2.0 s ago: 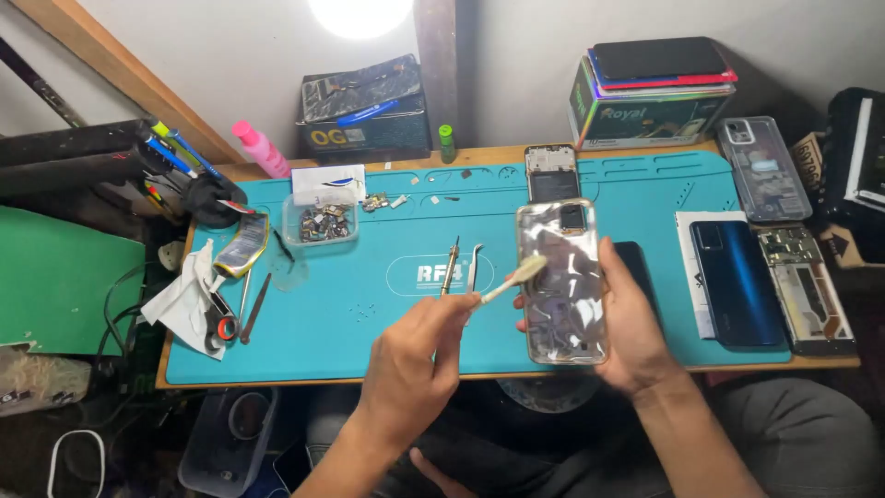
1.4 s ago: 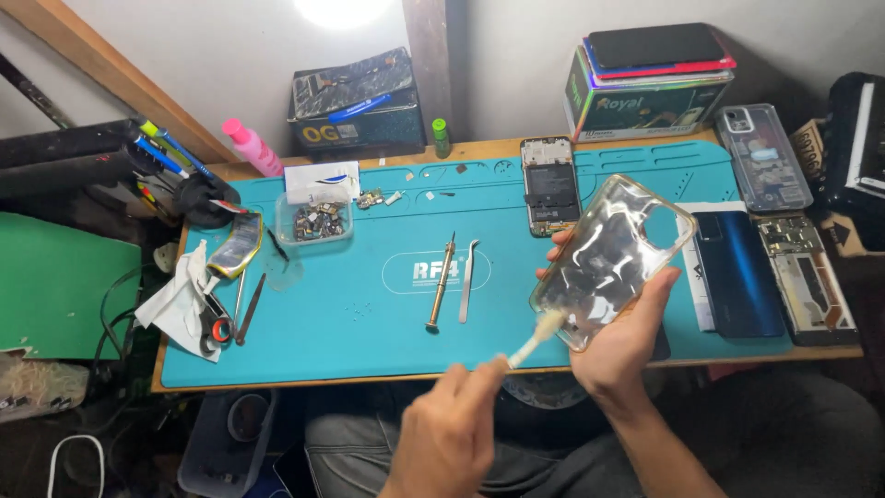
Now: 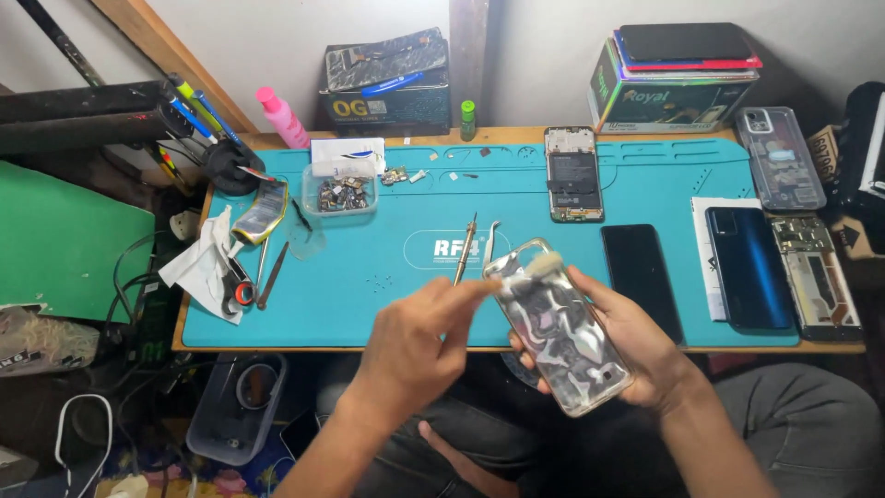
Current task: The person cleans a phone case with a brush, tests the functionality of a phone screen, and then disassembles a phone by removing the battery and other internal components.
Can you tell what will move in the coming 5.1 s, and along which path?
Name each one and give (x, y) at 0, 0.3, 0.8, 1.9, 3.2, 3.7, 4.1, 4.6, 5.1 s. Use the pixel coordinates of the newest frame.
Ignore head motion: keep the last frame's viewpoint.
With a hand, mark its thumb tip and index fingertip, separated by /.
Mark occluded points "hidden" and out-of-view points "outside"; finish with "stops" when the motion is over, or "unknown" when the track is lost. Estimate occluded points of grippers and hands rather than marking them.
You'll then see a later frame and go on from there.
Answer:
clear phone case: (557, 326) (543, 291) (632, 255) (622, 259) (814, 317) (671, 298) (614, 308) (608, 306) (617, 304)
green and white toothbrush: (487, 288) (526, 291) (556, 367) (301, 253) stops
black smartphone: (640, 279) (640, 279) hidden hidden (649, 262) (606, 306) (600, 306) (598, 308) (613, 306)
left hand: (467, 313)/(494, 280) (509, 309)/(520, 282) (529, 386)/(546, 356) (477, 418)/(466, 407) (682, 305)/(636, 226) (633, 359)/(580, 270) (617, 359)/(570, 266) (613, 353)/(565, 267) (564, 353)/(560, 332)
right hand: (572, 266)/(510, 291) (589, 259)/(528, 263) (712, 224)/(619, 184) (690, 229)/(615, 211) outside/(810, 250) (720, 267)/(671, 226) (666, 275)/(613, 235) (656, 275)/(605, 237) (642, 279)/(617, 244)

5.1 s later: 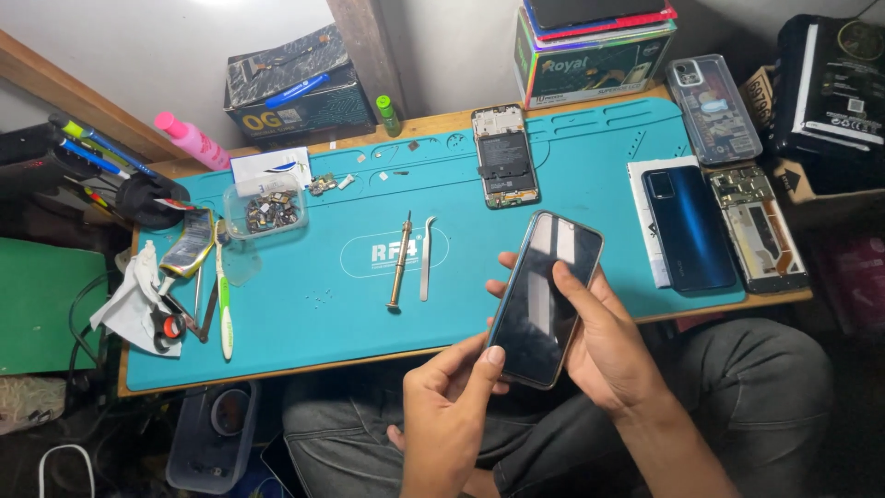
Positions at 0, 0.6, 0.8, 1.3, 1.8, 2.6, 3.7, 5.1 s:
clear phone case: (545, 300) (516, 343) (504, 332) (530, 291) (511, 252) (513, 252) (503, 263) (508, 260)
black smartphone: (545, 300) (516, 343) (504, 332) (530, 291) (511, 252) (513, 252) (503, 263) (508, 260)
left hand: (497, 359)/(496, 334) (485, 287)/(486, 272) (464, 272)/(464, 255) (502, 341)/(511, 371) (488, 266)/(462, 223) (508, 280)/(470, 228) (484, 263)/(457, 216) (495, 272)/(464, 216)
right hand: (562, 273)/(541, 236) (520, 324)/(502, 291) (531, 315)/(497, 286) (583, 270)/(511, 249) (553, 230)/(506, 229) (557, 235)/(509, 235) (548, 239)/(501, 243) (549, 225)/(502, 240)

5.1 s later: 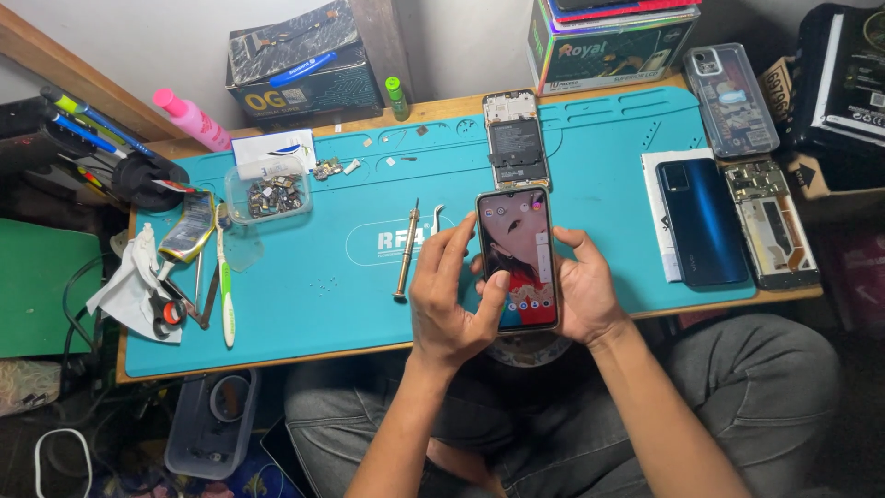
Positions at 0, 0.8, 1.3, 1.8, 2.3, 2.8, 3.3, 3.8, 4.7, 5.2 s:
clear phone case: (517, 260) (522, 258) (522, 257) (524, 255) (521, 235) (521, 237) (521, 239) (320, 379) (216, 472) (193, 493)
black smartphone: (517, 260) (522, 258) (522, 257) (524, 255) (521, 235) (521, 237) (521, 239) (320, 379) (216, 472) (193, 493)
left hand: (505, 273)/(473, 214) (513, 280)/(479, 214) (515, 278)/(479, 213) (525, 283)/(480, 212) (557, 311)/(480, 197) (558, 310)/(479, 199) (528, 323)/(462, 245) outside outside outside
right hand: (560, 224)/(511, 239) (563, 219)/(503, 227) (561, 219)/(499, 225) (561, 215)/(496, 224) (564, 216)/(519, 218) (563, 213)/(523, 222) (563, 220)/(509, 211) (361, 366)/(338, 323) (252, 472)/(237, 432) (234, 489)/(219, 449)

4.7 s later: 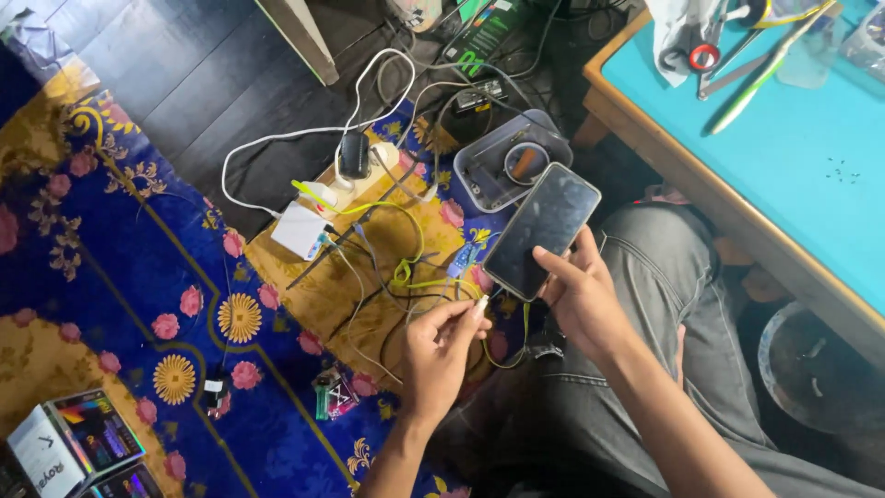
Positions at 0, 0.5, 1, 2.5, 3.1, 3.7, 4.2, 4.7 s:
clear phone case: (542, 231) (539, 233) (541, 232) (428, 290) (301, 292) stops
black smartphone: (542, 231) (539, 233) (541, 232) (428, 290) (301, 292) stops
white charging cable: (373, 362) (375, 371) (380, 366) (261, 384) (369, 357) (345, 342) stops
left hand: (477, 315)/(484, 307) (490, 309)/(499, 304) (497, 313)/(505, 312) (475, 341)/(395, 268) (334, 305)/(292, 298) (393, 328)/(383, 308) (373, 317)/(350, 297) (368, 398)/(327, 385)
right hand: (541, 256)/(547, 212) (537, 258)/(545, 213) (534, 264)/(546, 208) (486, 288)/(452, 265) (578, 289)/(569, 255) (585, 299)/(576, 269) (584, 296)/(574, 265) (578, 291)/(567, 261)

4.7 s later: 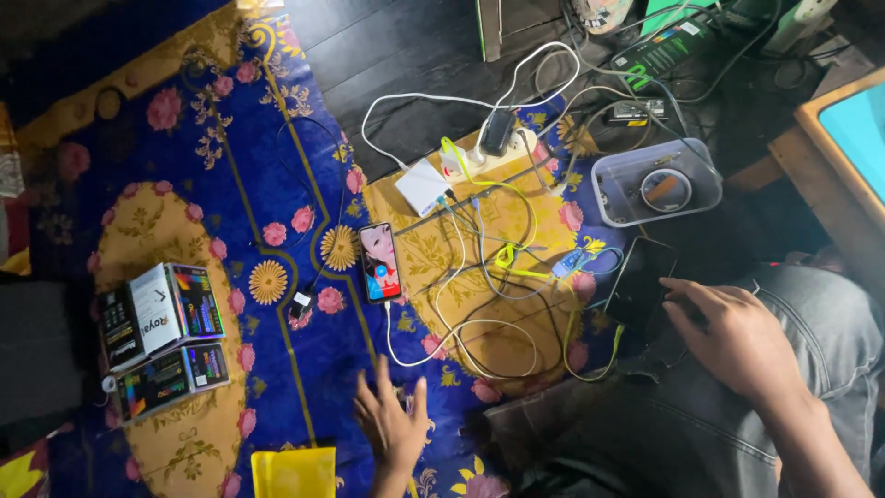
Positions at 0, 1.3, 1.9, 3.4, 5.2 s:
left hand: (419, 381)/(381, 360) (401, 285)/(347, 280) (403, 277)/(356, 267) outside (772, 476)/(727, 440)
right hand: (675, 315)/(667, 282) (703, 340)/(694, 312) (706, 344)/(699, 317) outside outside

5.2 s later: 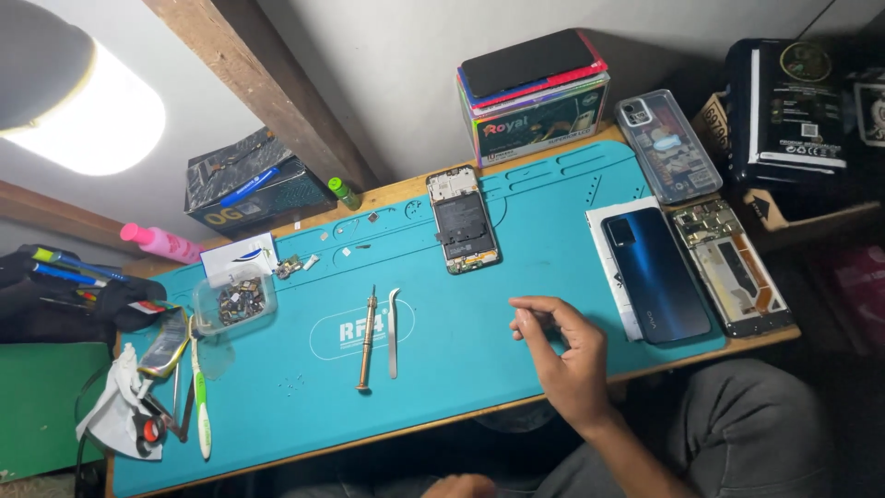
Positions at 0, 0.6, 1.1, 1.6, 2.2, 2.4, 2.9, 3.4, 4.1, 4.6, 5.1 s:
opened phone with exposed battery: (463, 220) (463, 220) (463, 220) (463, 220) (463, 220) (463, 220) (463, 220) (472, 219) (477, 220) (503, 292) (489, 293)
blue-backed phone: (655, 275) (655, 275) (656, 265) (655, 267) (630, 279) stops
small black phone part: hidden hidden hidden hidden hidden hidden hidden (468, 233) (487, 274) (503, 308) (492, 321)
left hand: (501, 486)/(491, 477) (522, 346)/(521, 330) (525, 340)/(518, 325) (524, 345)/(519, 332) (390, 355)/(375, 333) (364, 360)/(350, 339) (371, 353)/(356, 335) (371, 353)/(357, 336) (370, 349)/(361, 339) (433, 350)/(425, 338) (474, 329)/(470, 323)
right hand: (519, 321)/(511, 305) (669, 276)/(691, 234) (644, 290)/(690, 250) (642, 293)/(695, 244) (592, 297)/(619, 245) (474, 341)/(473, 295) (483, 246)/(492, 212) (455, 217)/(496, 205) (460, 225)/(486, 207) (504, 289)/(505, 257) (510, 318)/(500, 259)

